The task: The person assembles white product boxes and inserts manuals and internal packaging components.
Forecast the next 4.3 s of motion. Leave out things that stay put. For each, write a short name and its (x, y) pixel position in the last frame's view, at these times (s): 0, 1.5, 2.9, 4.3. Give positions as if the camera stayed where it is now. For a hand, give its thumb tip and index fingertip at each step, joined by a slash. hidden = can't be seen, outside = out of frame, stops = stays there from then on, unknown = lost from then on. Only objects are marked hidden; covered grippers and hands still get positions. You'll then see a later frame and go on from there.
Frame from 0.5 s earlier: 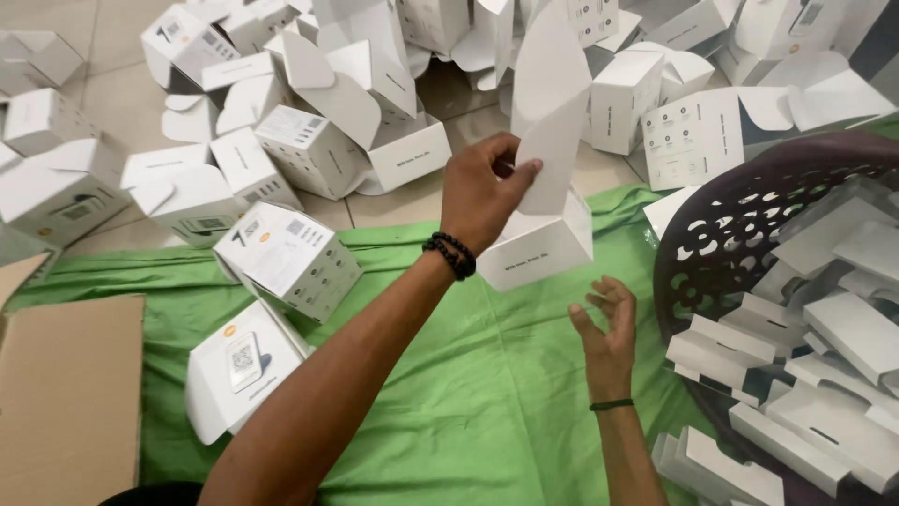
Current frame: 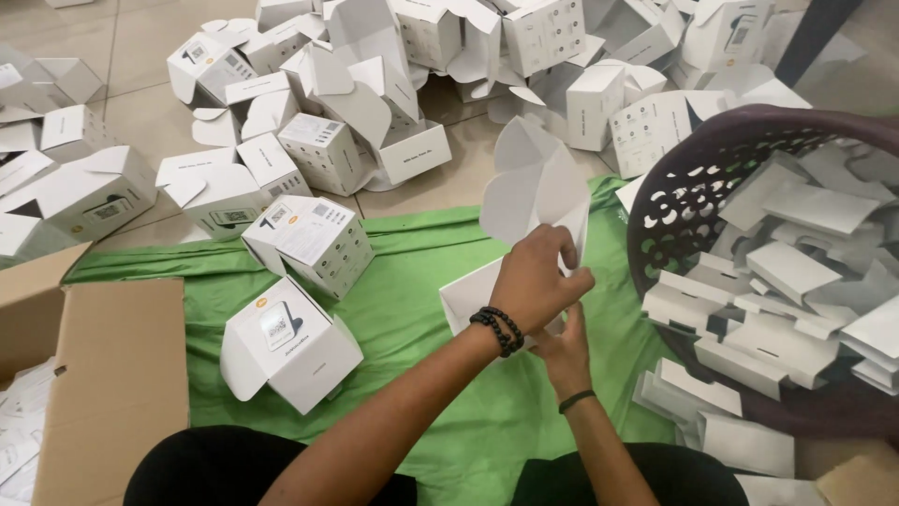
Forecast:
white product box with open lid: (499, 281) (520, 358) stops
white Jio manual leaflet: hidden (7, 488) (91, 430) (124, 376)
left hand: (586, 276)/(565, 267) outside outside outside
right hand: (528, 314)/(560, 285) outside (11, 453)/(26, 429) (64, 397)/(65, 390)

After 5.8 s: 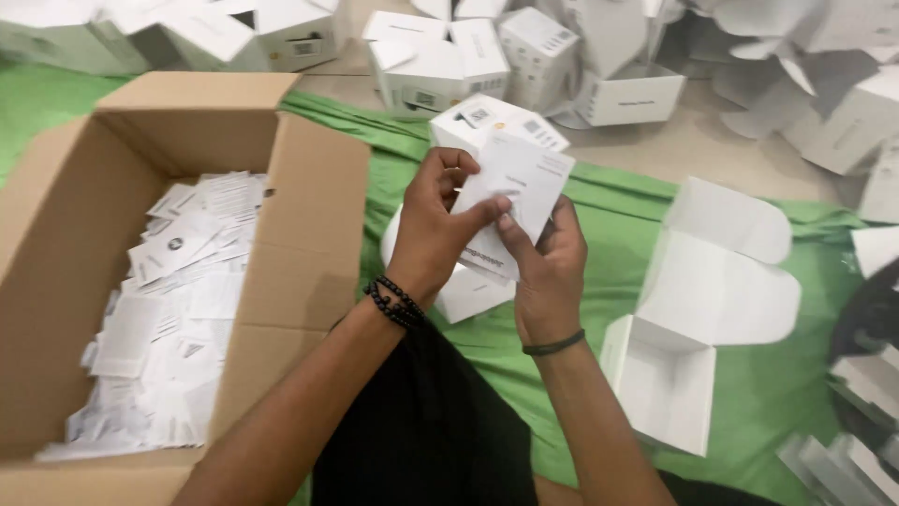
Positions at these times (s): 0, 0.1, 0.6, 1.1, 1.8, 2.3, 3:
white Jio manual leaflet: (514, 201) (578, 242) (683, 380) (683, 380) hidden hidden hidden
folded white cardboard insert: (871, 384) (871, 384) (871, 384) (883, 360) (695, 352) (658, 363) (644, 387)
left hand: (504, 197)/(476, 170) (577, 230)/(551, 173) (828, 345)/(825, 301) outside (770, 328)/(783, 295) (704, 345)/(710, 330) (817, 369)/(815, 362)
right hand: (507, 216)/(527, 185) (589, 255)/(606, 223) (841, 363)/outside (884, 375)/outside (751, 391)/(750, 363) (718, 401)/(704, 379) (775, 406)/(772, 410)

